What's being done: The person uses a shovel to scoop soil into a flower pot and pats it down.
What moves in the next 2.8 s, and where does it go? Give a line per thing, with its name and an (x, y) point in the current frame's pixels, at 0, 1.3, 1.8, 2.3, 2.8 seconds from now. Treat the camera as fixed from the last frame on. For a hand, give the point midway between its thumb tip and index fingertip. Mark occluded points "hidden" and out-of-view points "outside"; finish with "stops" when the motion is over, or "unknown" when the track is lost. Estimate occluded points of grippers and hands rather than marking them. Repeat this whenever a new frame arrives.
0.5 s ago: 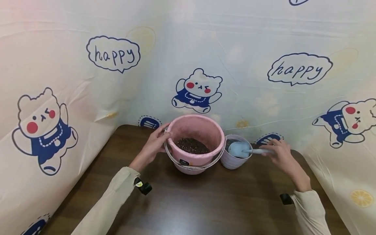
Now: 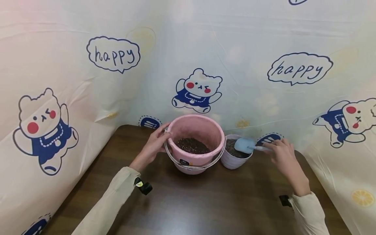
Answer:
small light blue shovel: (253, 147) (253, 148) (249, 125) (220, 128) (205, 139)
right hand: (259, 149) (261, 147) (256, 129) (226, 130) (210, 136)

